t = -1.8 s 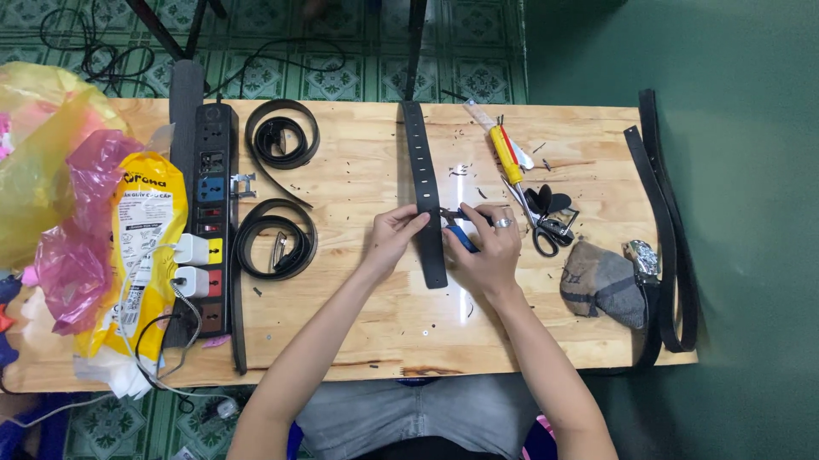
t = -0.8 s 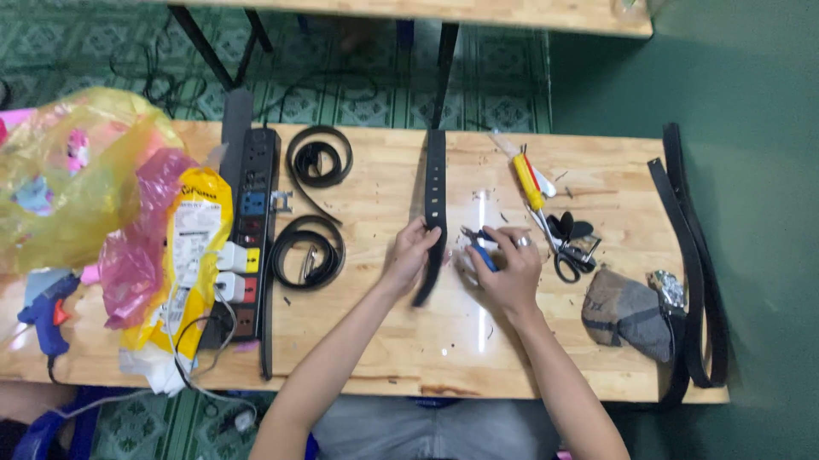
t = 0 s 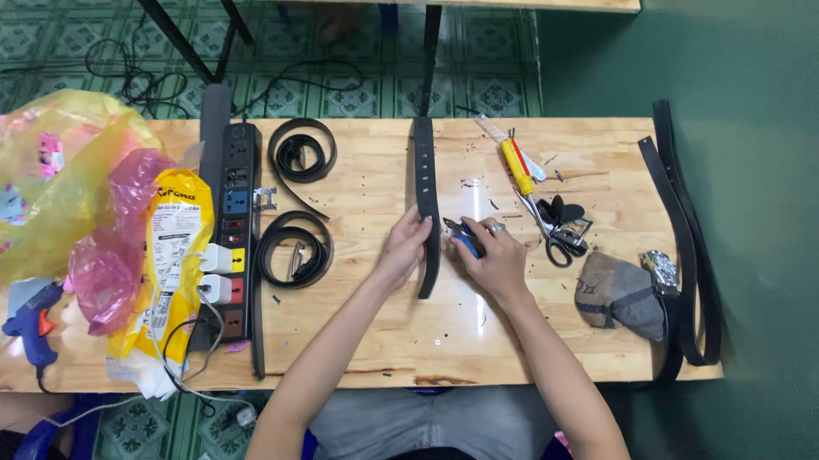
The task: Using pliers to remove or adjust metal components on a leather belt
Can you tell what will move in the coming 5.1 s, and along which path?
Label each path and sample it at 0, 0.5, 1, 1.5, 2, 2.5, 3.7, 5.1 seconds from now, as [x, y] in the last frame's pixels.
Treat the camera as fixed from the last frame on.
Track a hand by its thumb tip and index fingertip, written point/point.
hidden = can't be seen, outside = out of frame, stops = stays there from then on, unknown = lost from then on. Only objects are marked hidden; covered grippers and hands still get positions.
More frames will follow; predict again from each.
black leather belt strap with holes: [427, 204] [436, 208] [440, 212] [443, 214] [447, 215] stops
left hand: [434, 220]/[434, 203] [437, 225]/[438, 200] [445, 240]/[452, 219] [451, 239]/[419, 191] [454, 241]/[447, 211] [456, 246]/[447, 216] [457, 243]/[453, 221] [456, 243]/[451, 226]
right hand: [456, 237]/[464, 221] [454, 241]/[461, 221] [453, 250]/[459, 226] [461, 247]/[465, 221] [459, 251]/[467, 227] [475, 233]/[481, 245] [470, 235]/[475, 240] [474, 237]/[470, 219]

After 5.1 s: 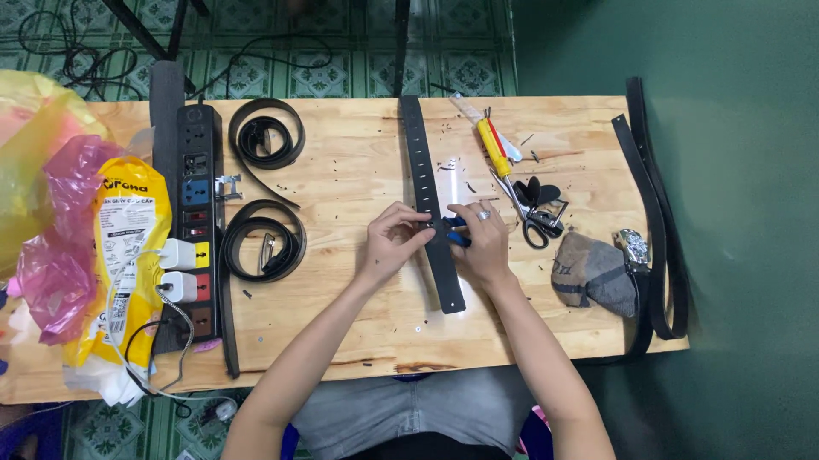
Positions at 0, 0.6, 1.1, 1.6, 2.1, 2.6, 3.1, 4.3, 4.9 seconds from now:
black leather belt strap with holes: [427, 204] [427, 203] [421, 201] [407, 199] [408, 189] [421, 188] stops
left hand: [435, 231]/[430, 213] [434, 230]/[430, 214] [430, 227]/[427, 211] [409, 215]/[407, 199] [412, 214]/[405, 199] [421, 218]/[418, 211] stops
right hand: [453, 224]/[449, 206] [454, 219]/[458, 229] [448, 219]/[458, 229] [453, 217]/[464, 223] [446, 225]/[460, 220] [442, 222]/[449, 202] stops

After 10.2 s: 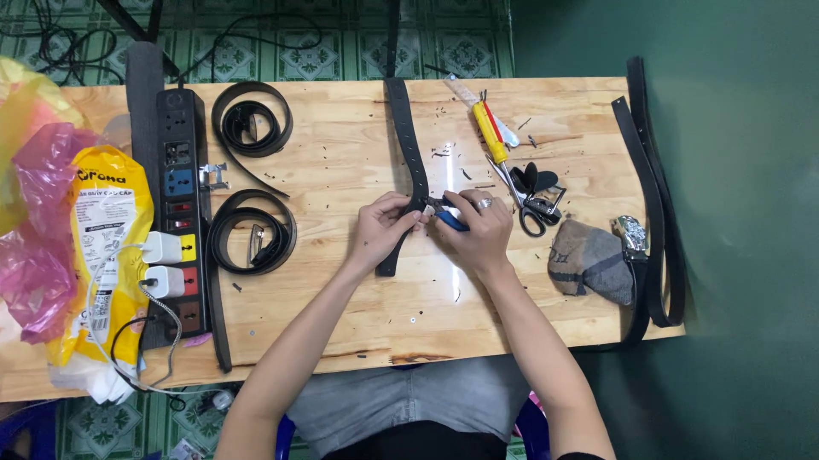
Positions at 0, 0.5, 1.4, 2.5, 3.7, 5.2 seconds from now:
right hand: [434, 209]/[447, 196] [437, 208]/[446, 192] [438, 209]/[447, 194] [438, 214]/[447, 200] [451, 205]/[457, 184] [436, 210]/[448, 188]

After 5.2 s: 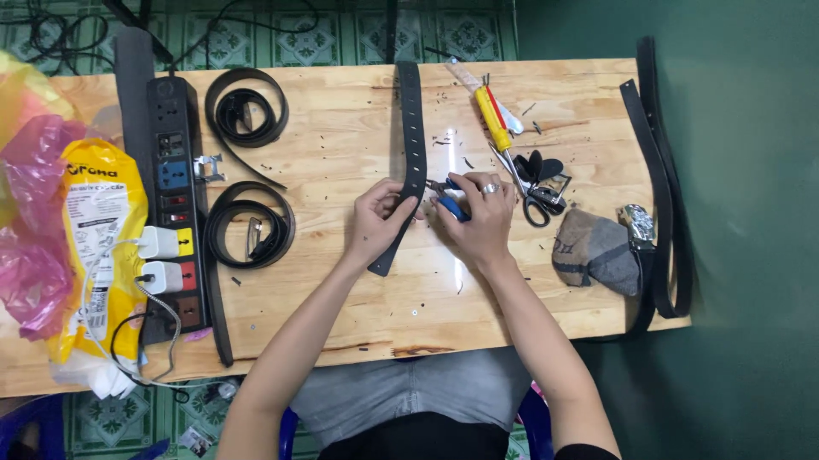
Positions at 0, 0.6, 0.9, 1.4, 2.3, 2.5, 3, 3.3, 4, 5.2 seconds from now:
black leather belt strap with holes: [416, 170] [415, 168] [414, 167] [396, 165] [414, 170] [414, 170] [417, 174] [417, 174] [406, 174] [416, 172]
left hand: [417, 196]/[417, 189] [409, 202]/[411, 180] [409, 200]/[411, 173] [399, 192]/[393, 170] [415, 199]/[416, 184] [412, 196]/[416, 182] [416, 196]/[425, 191] [421, 200]/[426, 188] [407, 191]/[412, 191] [411, 197]/[408, 174]

